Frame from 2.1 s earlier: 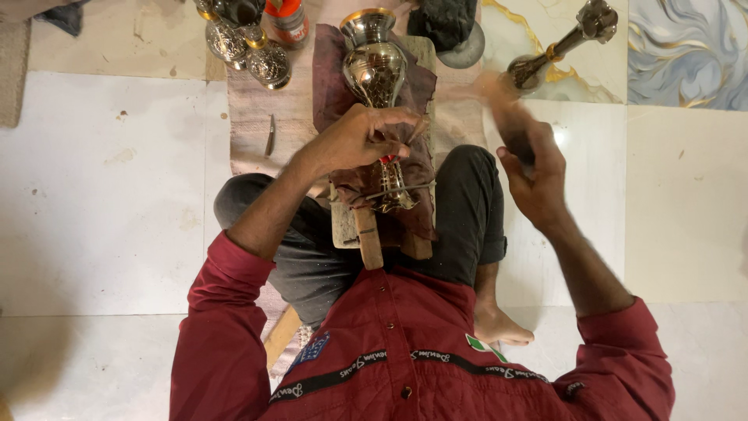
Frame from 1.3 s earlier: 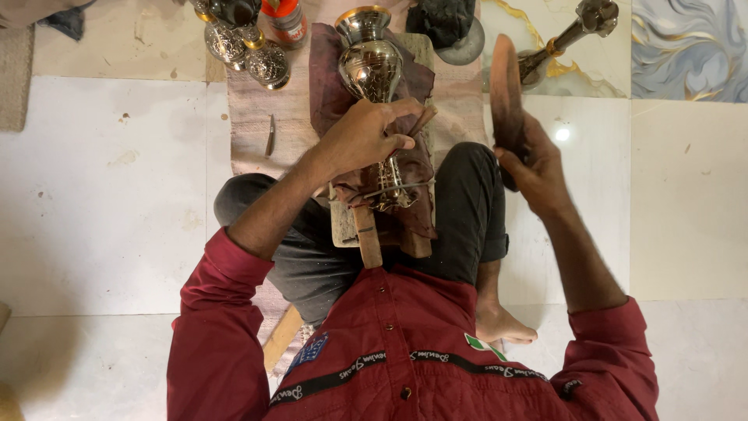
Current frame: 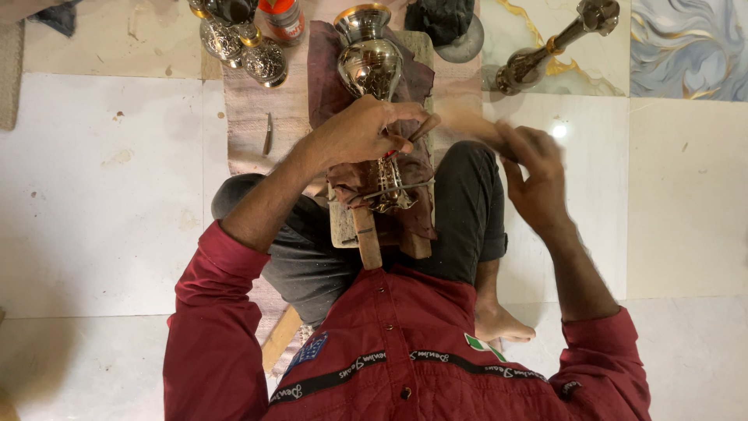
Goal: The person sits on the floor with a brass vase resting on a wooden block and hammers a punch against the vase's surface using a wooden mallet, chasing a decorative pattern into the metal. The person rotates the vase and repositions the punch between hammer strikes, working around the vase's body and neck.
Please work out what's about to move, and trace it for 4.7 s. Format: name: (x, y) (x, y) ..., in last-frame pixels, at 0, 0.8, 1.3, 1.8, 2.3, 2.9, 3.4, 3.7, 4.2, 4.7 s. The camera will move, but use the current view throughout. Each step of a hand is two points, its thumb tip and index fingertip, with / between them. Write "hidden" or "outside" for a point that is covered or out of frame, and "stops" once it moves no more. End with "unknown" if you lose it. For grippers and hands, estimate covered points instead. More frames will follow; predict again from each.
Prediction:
wooden mallet stick: (493, 134) (492, 140) (486, 140) (470, 136) (423, 165) (391, 199) (445, 135) (437, 108) (454, 61) (454, 59)
small chasing punch: (420, 132) (421, 134) (420, 130) (334, 120) (322, 155) (330, 139) (353, 134) (373, 124) (380, 121) (381, 121)
left hand: (406, 151)/(424, 120) (407, 155)/(426, 123) (409, 147)/(425, 114) (349, 133)/(332, 103) (338, 161)/(317, 147) (348, 135)/(319, 122) (373, 143)/(349, 117) (383, 142)/(373, 105) (387, 138)/(374, 99) (389, 137)/(378, 99)
right hand: (505, 160)/(501, 126) (504, 167)/(501, 132) (501, 174)/(502, 136) (462, 166)/(465, 138) (400, 203)/(408, 167) (406, 197)/(407, 184) (437, 170)/(452, 151) (467, 139)/(464, 95) (490, 99)/(467, 46) (486, 96)/(459, 51)

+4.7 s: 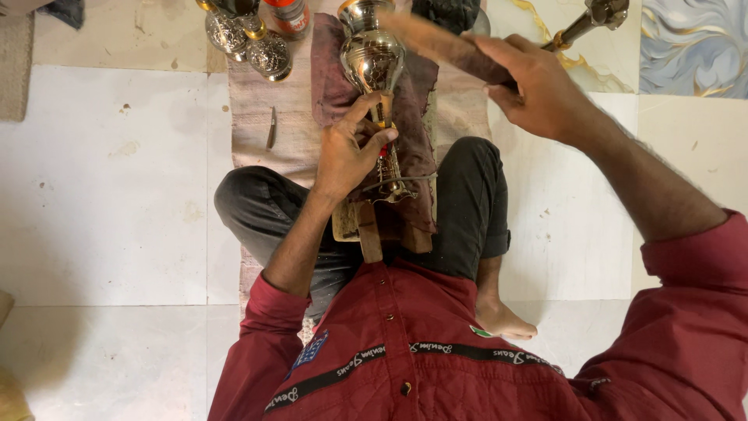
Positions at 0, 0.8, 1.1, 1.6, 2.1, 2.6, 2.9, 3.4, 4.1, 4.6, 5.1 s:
wooden mallet stick: (460, 54) (459, 64) (463, 63) (465, 77) (462, 101) (441, 58) (436, 47) (454, 64) (443, 59) (450, 65) (464, 99)
small chasing punch: (386, 117) (389, 117) (391, 116) (392, 117) (375, 128) (371, 125) (371, 126) (373, 127) stops
left hand: (393, 133)/(383, 94) (396, 137)/(389, 94) (396, 135)/(392, 94) (398, 131)/(393, 91) (389, 138)/(378, 102) (388, 136)/(365, 98) (389, 134)/(376, 114) (389, 137)/(370, 103) (391, 136)/(377, 97) (389, 138)/(377, 100) (388, 144)/(381, 108)
right hand: (491, 92)/(465, 45) (496, 89)/(474, 46) (490, 93)/(479, 43) (493, 90)/(475, 53) (487, 115)/(462, 84) (485, 87)/(451, 40) (483, 71)/(438, 32) (489, 71)/(438, 43) (488, 77)/(449, 42) (484, 83)/(456, 36) (490, 113)/(462, 83)

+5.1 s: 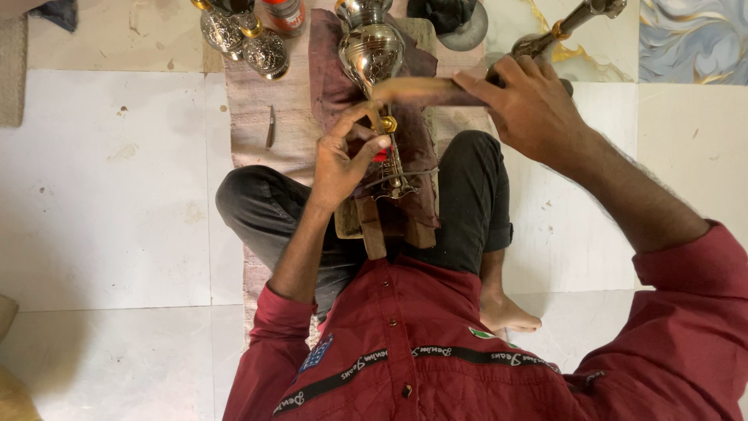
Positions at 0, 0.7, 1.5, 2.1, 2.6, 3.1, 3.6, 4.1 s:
wooden mallet stick: (463, 92) (463, 73) (468, 75) (479, 66) (460, 87) (442, 97) (449, 82) (471, 52)
small chasing punch: (376, 123) (387, 126) (389, 126) (391, 124) (368, 111) (378, 102) (397, 97) (393, 98)
left hand: (387, 140)/(379, 104) (394, 144)/(387, 108) (392, 145)/(386, 109) (394, 144)/(389, 109) (378, 127)/(369, 92) (384, 119)/(378, 86) (398, 118)/(398, 78) (393, 117)/(394, 74)
right hand: (488, 106)/(460, 76) (496, 99)/(471, 55) (493, 100)/(472, 57) (496, 98)/(479, 58) (494, 109)/(475, 76) (463, 128)/(457, 85) (469, 110)/(461, 66) (474, 97)/(478, 46)

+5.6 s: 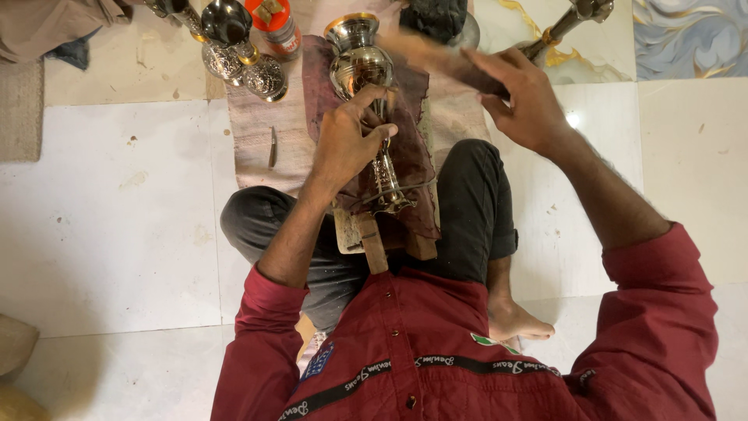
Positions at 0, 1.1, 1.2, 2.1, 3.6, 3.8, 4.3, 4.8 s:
wooden mallet stick: (458, 68) (455, 67) (455, 76) (465, 72) (471, 61) (468, 63) (459, 55) (450, 40)
right hand: (484, 99)/(469, 54) (491, 93)/(470, 51) (489, 95)/(473, 47) (500, 88)/(466, 51) (507, 77)/(467, 35) (503, 75)/(465, 34) (504, 68)/(464, 29) (498, 65)/(462, 27)

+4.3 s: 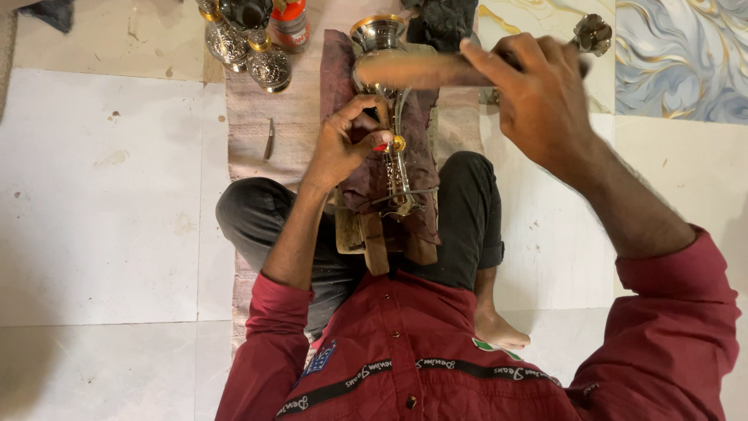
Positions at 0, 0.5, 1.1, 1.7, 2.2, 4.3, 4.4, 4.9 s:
wooden mallet stick: (463, 70) (455, 55) (448, 62) (461, 79) (454, 77) (371, 13) (391, 22) (451, 92)
small chasing punch: (383, 118) (381, 118) (380, 120) (373, 122) (321, 168) (328, 146) (343, 134) (388, 120)
left hand: (394, 133)/(388, 94) (393, 133)/(390, 98) (394, 132)/(388, 93) (390, 127)/(379, 89) (331, 164)/(305, 146) (347, 141)/(322, 125) (360, 138)/(342, 116) (391, 139)/(391, 102)
right hand: (503, 88)/(471, 46) (497, 84)/(468, 44) (498, 90)/(463, 47) (498, 88)/(462, 62) (439, 116)/(456, 89) (333, 9)/outside (351, 22)/(379, 1) (455, 127)/(457, 79)

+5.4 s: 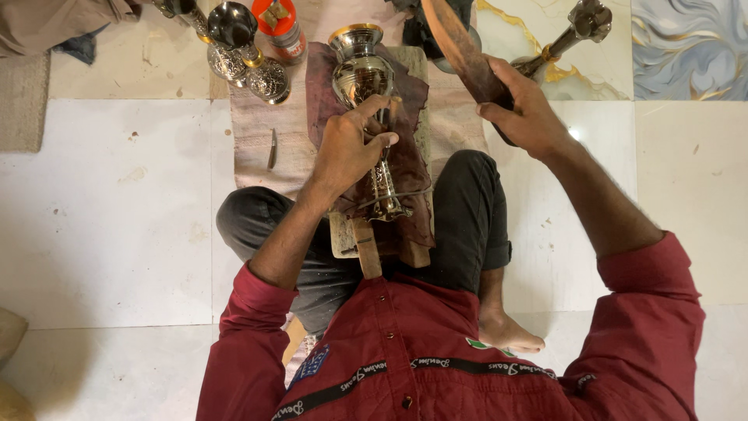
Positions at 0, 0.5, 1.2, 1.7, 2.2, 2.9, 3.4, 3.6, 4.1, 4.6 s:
wooden mallet stick: (477, 70) (474, 75) (473, 89) (479, 84) (475, 69) (476, 55) (471, 60) (480, 49) (474, 73) (472, 71)
right hand: (474, 110)/(473, 58) (485, 108)/(474, 64) (497, 104)/(477, 65) (504, 97)/(485, 56) (502, 96)/(487, 50) (504, 90)/(487, 45) (502, 90)/(478, 46) (502, 89)/(478, 46) (501, 86)/(473, 49) (496, 87)/(473, 45)

